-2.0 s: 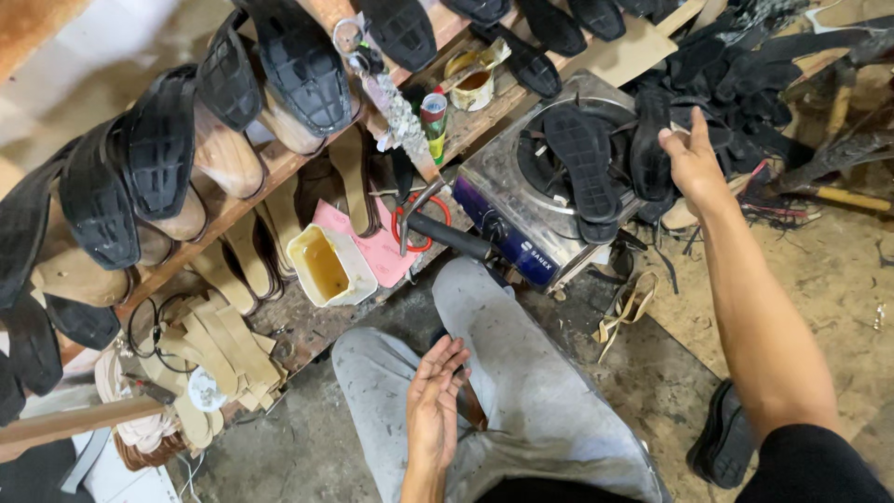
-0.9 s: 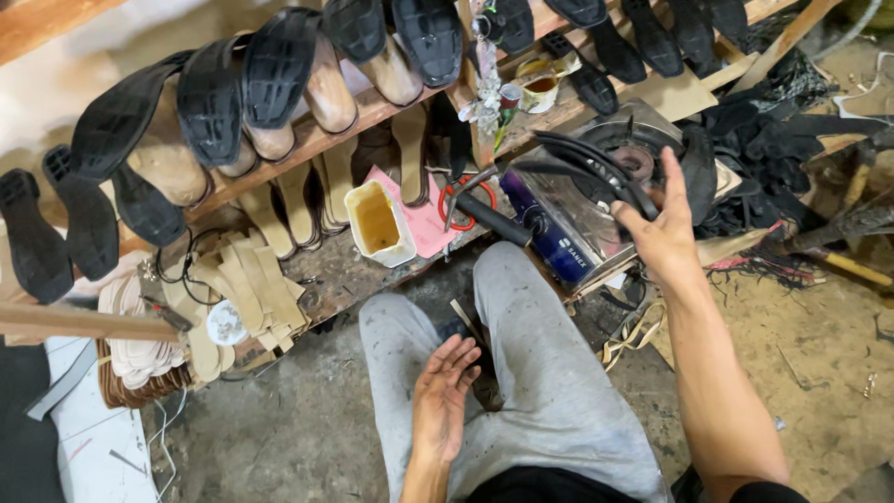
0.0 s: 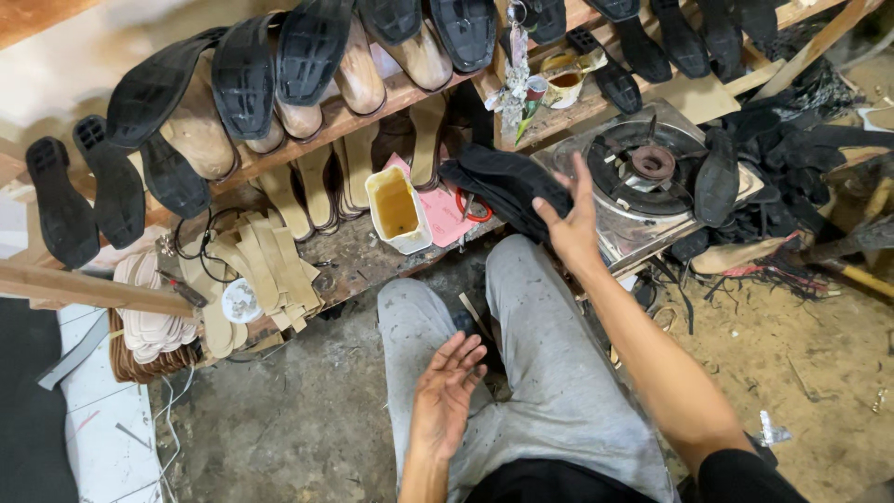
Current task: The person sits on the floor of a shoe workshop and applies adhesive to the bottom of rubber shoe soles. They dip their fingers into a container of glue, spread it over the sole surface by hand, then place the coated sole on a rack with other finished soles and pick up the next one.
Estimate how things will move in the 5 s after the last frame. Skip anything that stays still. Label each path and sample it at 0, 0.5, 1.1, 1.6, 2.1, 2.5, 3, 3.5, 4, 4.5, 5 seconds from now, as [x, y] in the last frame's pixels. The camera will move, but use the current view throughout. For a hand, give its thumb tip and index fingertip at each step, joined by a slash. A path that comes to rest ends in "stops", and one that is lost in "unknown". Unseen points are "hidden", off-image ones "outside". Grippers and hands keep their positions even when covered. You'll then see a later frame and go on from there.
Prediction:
black rubber sole: hidden [391, 355] [351, 374] [333, 300] [307, 301] [240, 345] [360, 354] [330, 405] [354, 396] [341, 385] [339, 357]
stack of black rubber soles: [508, 190] [479, 197] stops
left hand: [459, 372]/[462, 336] [340, 357]/[376, 323] [303, 386]/[317, 343] [291, 328]/[322, 264] [273, 337]/[288, 278] [258, 387]/[199, 338] [276, 385]/[312, 310] [301, 426]/[326, 337] [317, 417]/[343, 342] [312, 401]/[320, 346] [317, 400]/[310, 324]
right hand: [532, 202]/[577, 149] [453, 258]/[437, 206] [390, 227]/[403, 211] [443, 331]/[379, 308] [426, 389]/[379, 342] [425, 420]/[381, 371] [414, 260]/[392, 208] [386, 226]/[410, 221] [432, 340]/[376, 323] [412, 418]/[369, 381] [381, 228]/[401, 209]

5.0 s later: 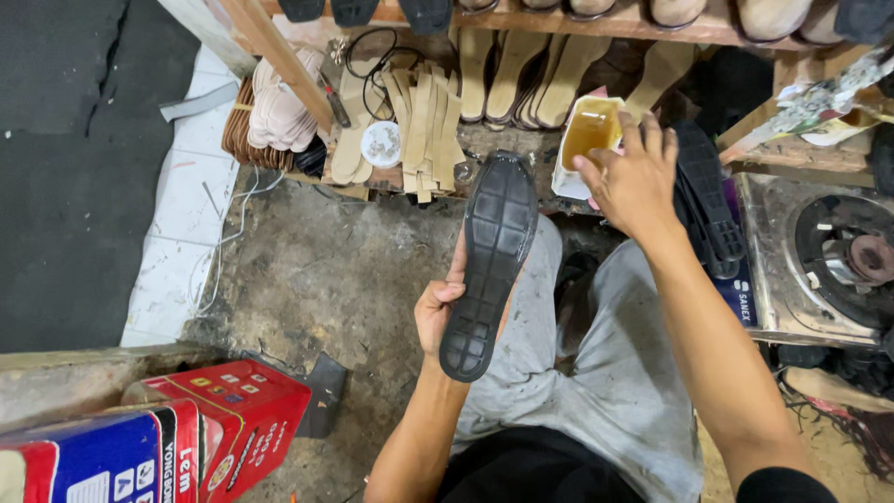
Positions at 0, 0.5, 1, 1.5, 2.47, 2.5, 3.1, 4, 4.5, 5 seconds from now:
black rubber sole: [489, 265] [522, 244] [518, 215] [441, 204] [456, 316] [457, 316] [482, 316] [463, 286] [498, 269] [490, 253]
left hand: [452, 290]/[477, 220] [473, 279]/[503, 202] [477, 257]/[492, 156] [453, 246]/[395, 157] [423, 263]/[480, 223] [421, 263]/[481, 223] [428, 268]/[502, 223] [421, 269]/[467, 227] [446, 265]/[505, 210] [439, 246]/[496, 200]
right hand: [571, 170]/[596, 163] [593, 348]/[533, 285] [591, 379]/[531, 313] [554, 372]/[526, 304] [575, 185]/[591, 178] [575, 195]/[589, 190] [597, 323]/[550, 251] [572, 160]/[586, 153] [602, 277]/[538, 226] [559, 352]/[511, 296]

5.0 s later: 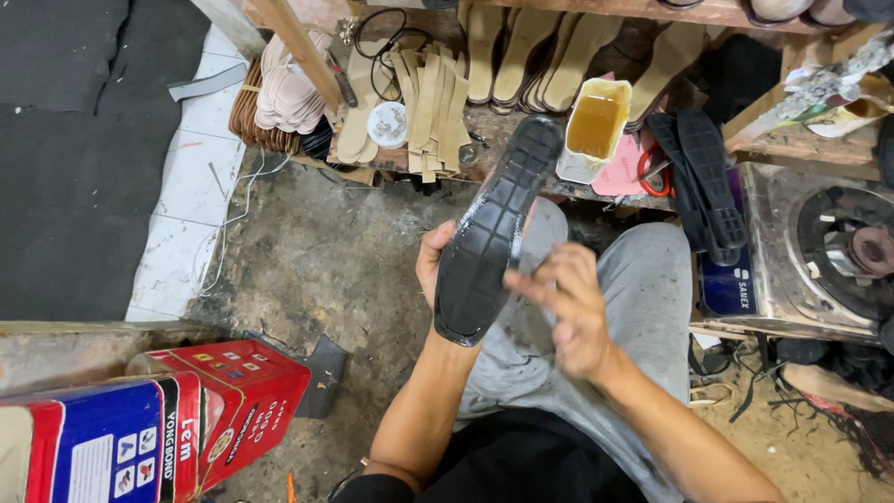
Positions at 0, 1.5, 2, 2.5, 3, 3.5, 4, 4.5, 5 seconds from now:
black rubber sole: [493, 232] [460, 237] [505, 232] [690, 298] [883, 272] stops
black rubber sole: [711, 186] [711, 186] [711, 186] [711, 186] [711, 186] [706, 181] [623, 216] [489, 266] [517, 214]
left hand: [443, 225]/[501, 181] [416, 233]/[460, 178] [467, 230]/[505, 181] [598, 278]/[609, 230] [529, 287]/[539, 258] [539, 287]/[554, 259] [563, 248]/[619, 239] [451, 257]/[496, 216] [472, 217]/[526, 169]
right hand: [558, 328]/[512, 276] [579, 146]/[609, 158] [516, 354]/[495, 292] [733, 305]/[767, 275] outside [676, 227]/[760, 185] [697, 269]/[720, 188] [568, 158]/[588, 130] [641, 237]/[564, 207]

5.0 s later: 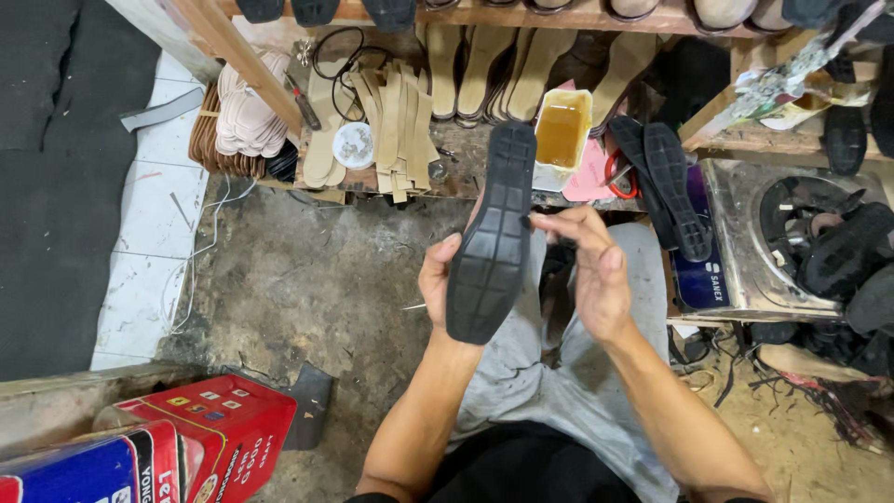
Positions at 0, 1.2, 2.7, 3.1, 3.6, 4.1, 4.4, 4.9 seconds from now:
black rubber sole: [493, 233] [419, 252] [476, 312] [449, 286] [469, 262] [511, 247] [498, 225] [459, 207]
left hand: [449, 238]/[498, 184] [427, 310]/[386, 235] [431, 286]/[479, 263] [414, 258]/[462, 229] [425, 284]/[456, 221] [454, 273]/[488, 201] [448, 253]/[479, 180] [440, 247]/[416, 152]
right hand: [616, 248]/[539, 220] [532, 308]/[560, 222] [590, 308]/[525, 257] [554, 171]/[553, 153] [575, 216]/[545, 210] [584, 327]/[527, 268] [586, 369]/[512, 316] [552, 366]/[517, 293]

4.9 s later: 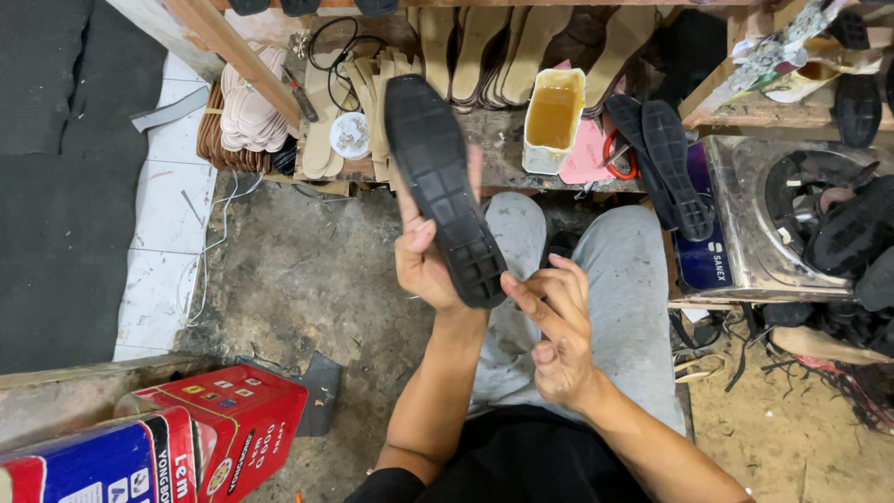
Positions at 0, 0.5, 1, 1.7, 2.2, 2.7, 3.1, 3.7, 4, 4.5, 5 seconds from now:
black rubber sole: [444, 191] [417, 268] [438, 300] [459, 293] [451, 272] [469, 257] [478, 256] [473, 271] [479, 268] [641, 296] [801, 218]
left hand: [427, 232]/[403, 138] [367, 258]/[385, 201] [410, 262]/[458, 216] [393, 252]/[478, 214] [418, 247]/[465, 213] [420, 234]/[481, 196] [424, 231]/[487, 195] [409, 235]/[486, 204] [420, 234]/[493, 199] [572, 260]/[595, 238] [523, 278]/[532, 256]
right hand: [541, 347]/[508, 277] [541, 253]/[554, 173] [543, 140]/[555, 131] [563, 282]/[528, 216] [533, 145]/[546, 114] [575, 241]/[516, 204] [567, 272]/[520, 220] [514, 269]/[486, 224] [510, 325]/[500, 272] [685, 317]/[724, 280] [812, 188]/outside

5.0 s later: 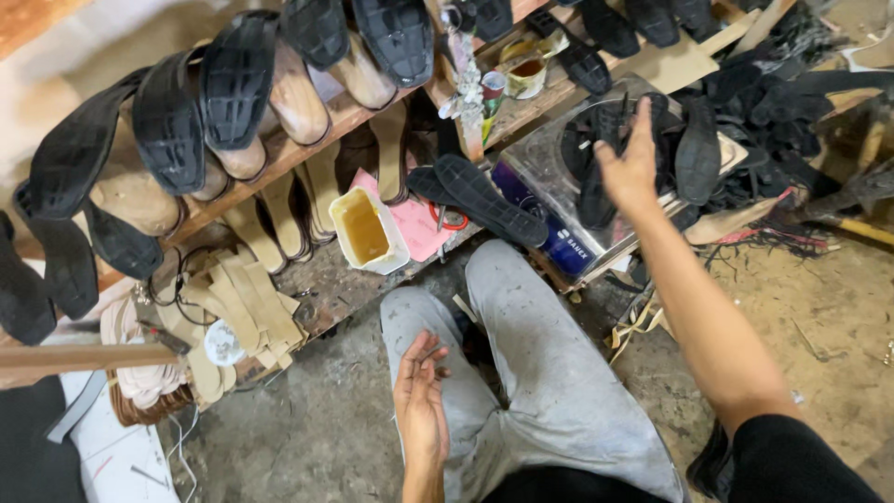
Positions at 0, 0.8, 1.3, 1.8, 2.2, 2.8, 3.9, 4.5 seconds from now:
black rubber sole: [490, 200] [421, 349] [345, 420] [330, 370] [317, 354] [278, 383] [334, 458] [349, 445]
left hand: [428, 363]/[427, 335] [381, 373]/[426, 338] [302, 474]/[315, 395] [297, 400]/[311, 329] [287, 382]/[313, 316] [250, 423]/[221, 356] [291, 480]/[307, 371] [313, 461]/[323, 386]
right hand: [589, 139]/[644, 88] [491, 320]/[458, 237] [364, 260]/[358, 220] [411, 348]/[367, 332] [446, 449]/[380, 415] outside/[378, 422] [399, 288]/[367, 310] [412, 414]/[368, 375]

